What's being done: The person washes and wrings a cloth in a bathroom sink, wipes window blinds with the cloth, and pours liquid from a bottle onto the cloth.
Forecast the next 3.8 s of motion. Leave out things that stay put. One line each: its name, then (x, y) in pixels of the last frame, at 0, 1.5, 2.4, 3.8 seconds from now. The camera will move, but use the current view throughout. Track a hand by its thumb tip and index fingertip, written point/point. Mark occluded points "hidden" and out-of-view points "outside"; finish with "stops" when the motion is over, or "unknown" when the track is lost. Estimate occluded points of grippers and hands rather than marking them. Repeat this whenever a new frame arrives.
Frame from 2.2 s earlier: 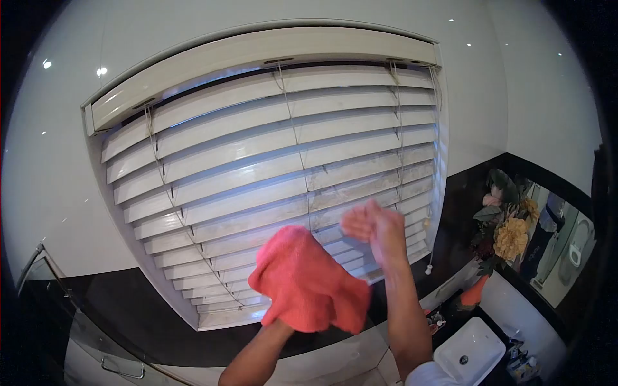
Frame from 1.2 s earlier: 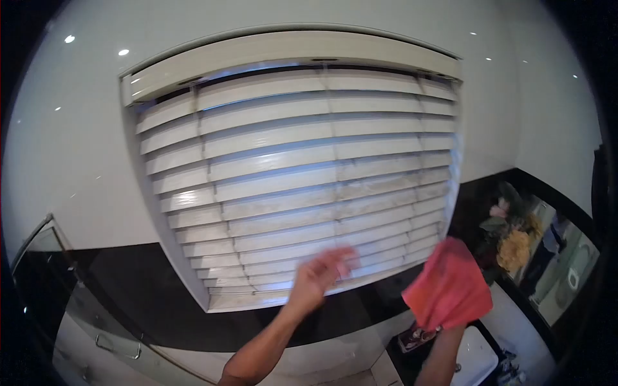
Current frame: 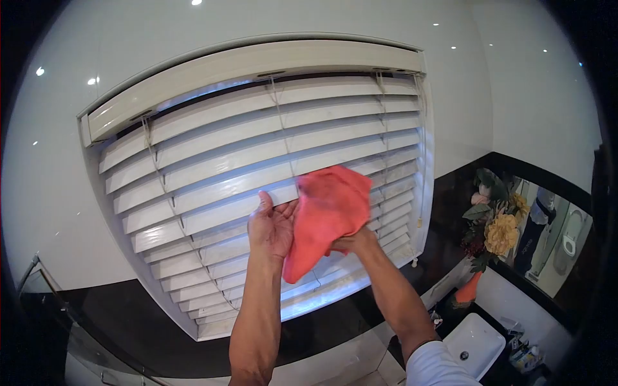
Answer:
red cleaning cloth: (325, 214) (326, 226) (405, 191) (392, 200)
white slatted window blinds: (266, 188) (268, 184) (273, 177) (278, 176)
left hand: (257, 189)/(283, 182) (258, 192)/(284, 188) (258, 191)/(286, 190) (353, 176)/(355, 174)
right hand: (309, 243)/(315, 197) (310, 255)/(310, 209) (386, 203)/(393, 174) (375, 193)/(374, 166)

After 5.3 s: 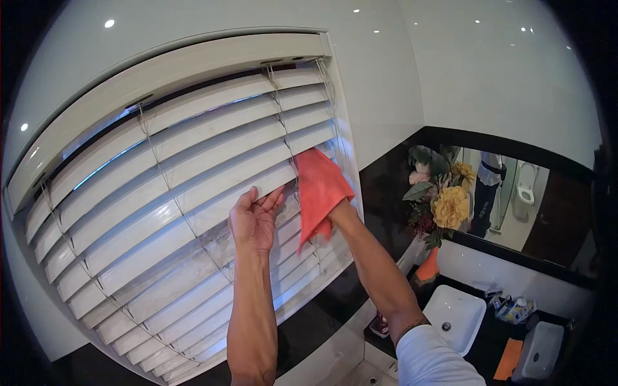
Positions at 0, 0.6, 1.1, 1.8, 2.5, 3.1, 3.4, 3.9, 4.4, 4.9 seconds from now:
red cleaning cloth: (320, 191) (341, 203) (282, 213) (343, 308) outside outside outside outside (271, 345) (192, 300)
white slatted window blinds: (183, 203) (186, 200) (188, 206) (200, 226) (200, 226) (200, 226) (200, 226) (189, 228) (185, 233) (181, 224)
left hand: (252, 189)/(262, 182) (252, 189)/(259, 185) (225, 198)/(248, 188) (266, 328)/(280, 329) outside outside outside/(187, 380) (121, 305)/(127, 291) (107, 295)/(122, 271) (114, 295)/(130, 272)
right hand: (306, 176)/(306, 155) (324, 206)/(326, 183) (257, 211)/(254, 192) (323, 294)/(312, 289) outside outside outside outside/(250, 380) (207, 307)/(207, 276) (173, 298)/(164, 271)

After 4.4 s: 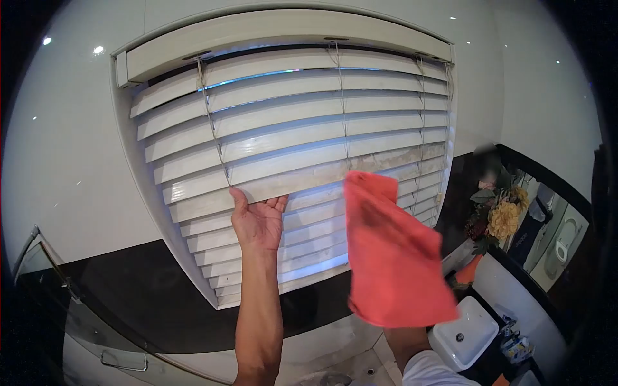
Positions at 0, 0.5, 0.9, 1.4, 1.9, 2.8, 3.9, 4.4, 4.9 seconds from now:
red cleaning cloth: (391, 256) (320, 210) (307, 220) (278, 222) (350, 245) (359, 195) (380, 184) (431, 230) (450, 204)
white slatted window blinds: (295, 164) (295, 155) (295, 156) (292, 154) (295, 155) (299, 154) (312, 145) (329, 141) (333, 143)
left hand: (229, 187)/(253, 170) (235, 189)/(257, 174) (231, 191)/(257, 176) (219, 199)/(245, 180) (246, 198)/(265, 176) (277, 168)/(300, 159) (279, 171)/(297, 162) (330, 209)/(348, 202) (389, 166)/(388, 161)
right hand: (346, 214)/(355, 188) (298, 206)/(304, 179) (294, 219)/(292, 186) (275, 242)/(265, 210) (338, 226)/(354, 190) (351, 189)/(347, 163) (365, 192)/(364, 171) (440, 208)/(431, 193) (445, 189)/(451, 173)

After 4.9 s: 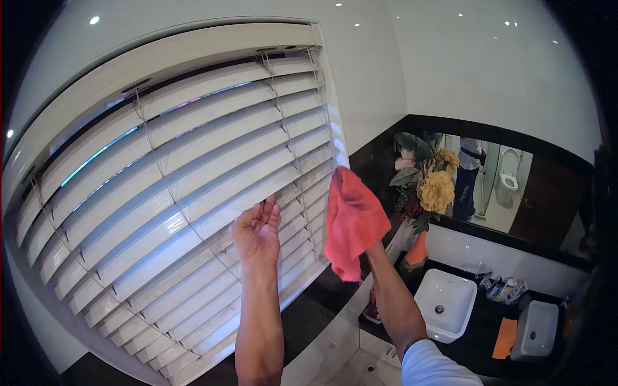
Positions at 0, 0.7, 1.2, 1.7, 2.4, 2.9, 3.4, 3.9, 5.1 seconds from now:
red cleaning cloth: (352, 220) (321, 192) (326, 186) (328, 185) (308, 210) (304, 227) (339, 204) (320, 213) (289, 381)
white slatted window blinds: (185, 203) (186, 197) (188, 191) (190, 191) (188, 197) (187, 199) (185, 200) (183, 204) (153, 240)
left hand: (255, 207)/(255, 200) (255, 200)/(260, 196) (253, 199)/(258, 198) (254, 201)/(258, 200) (256, 196)/(262, 197) (255, 199)/(259, 199) (254, 200)/(260, 198) (258, 198)/(263, 199) outside/(251, 374)
right hand: (340, 204)/(343, 181) (302, 183)/(297, 156) (312, 177)/(311, 155) (311, 167)/(315, 144) (284, 200)/(291, 176) (277, 219)/(272, 190) (324, 176)/(328, 153) (303, 203)/(298, 177) (291, 369)/(285, 366)

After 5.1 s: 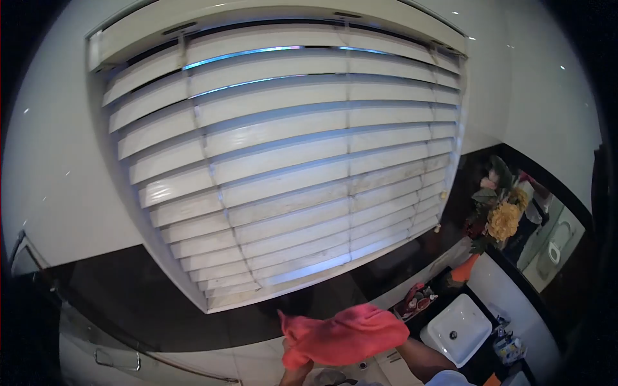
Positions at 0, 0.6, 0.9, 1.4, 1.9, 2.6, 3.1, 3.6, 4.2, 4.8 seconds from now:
red cleaning cloth: (343, 337) (211, 349) (186, 312) (195, 233) (201, 235) (207, 265) (209, 244) (201, 251) (259, 275) (258, 231)
white slatted window blinds: (295, 159) (295, 159) (285, 148) (282, 147) (278, 140) (275, 157) (275, 151) (274, 151) (282, 156) (289, 153)
left hand: (307, 336)/(313, 319) (172, 358)/(210, 320) (184, 311)/(178, 268) (237, 234)/(223, 222) (223, 236)/(214, 216) (242, 271)/(223, 251) (238, 240)/(235, 229) (219, 245)/(217, 232) (291, 288)/(277, 259) (284, 228)/(278, 208)
right hand: (346, 327)/(341, 322) (291, 217)/(288, 206) (277, 168)/(260, 168) (267, 168)/(248, 169) (266, 168)/(250, 168) (267, 207)/(253, 205) (258, 197)/(245, 196) (262, 198)/(246, 200) (328, 193)/(307, 198) (330, 187)/(311, 181)

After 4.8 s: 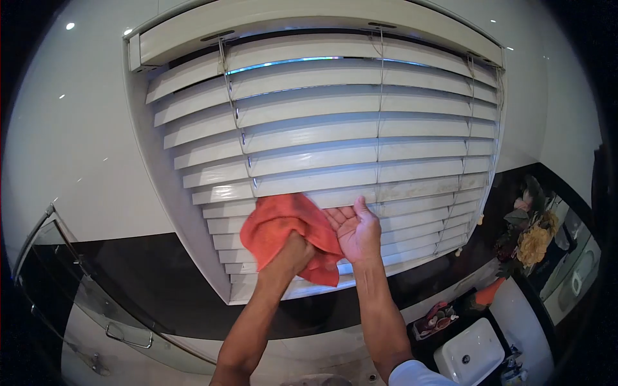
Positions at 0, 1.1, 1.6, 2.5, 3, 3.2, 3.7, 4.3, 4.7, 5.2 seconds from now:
red cleaning cloth: (288, 232) (334, 213) (324, 216) (419, 307) (416, 340) (424, 335) (460, 266) (420, 217) (430, 216) (442, 212)
white slatted window blinds: (323, 159) (336, 159) (341, 158) (354, 173) (354, 173) (354, 173) (347, 163) (338, 160) (337, 158) (342, 154)
left hand: (312, 232)/(309, 212) (355, 218)/(352, 192) (345, 227)/(345, 209) (381, 313)/(390, 306) (430, 320)/(440, 299) (361, 218)/(362, 211) (335, 190)/(348, 181) (344, 190)/(356, 185) stops
right hand: (361, 196)/(343, 189) (411, 182)/(395, 178) (409, 182)/(396, 179) (455, 302)/(445, 293) (397, 338)/(402, 328) (422, 324)/(417, 317) (462, 252)/(458, 240) (393, 211)/(393, 187) (400, 214)/(401, 187) (425, 206)/(429, 188)

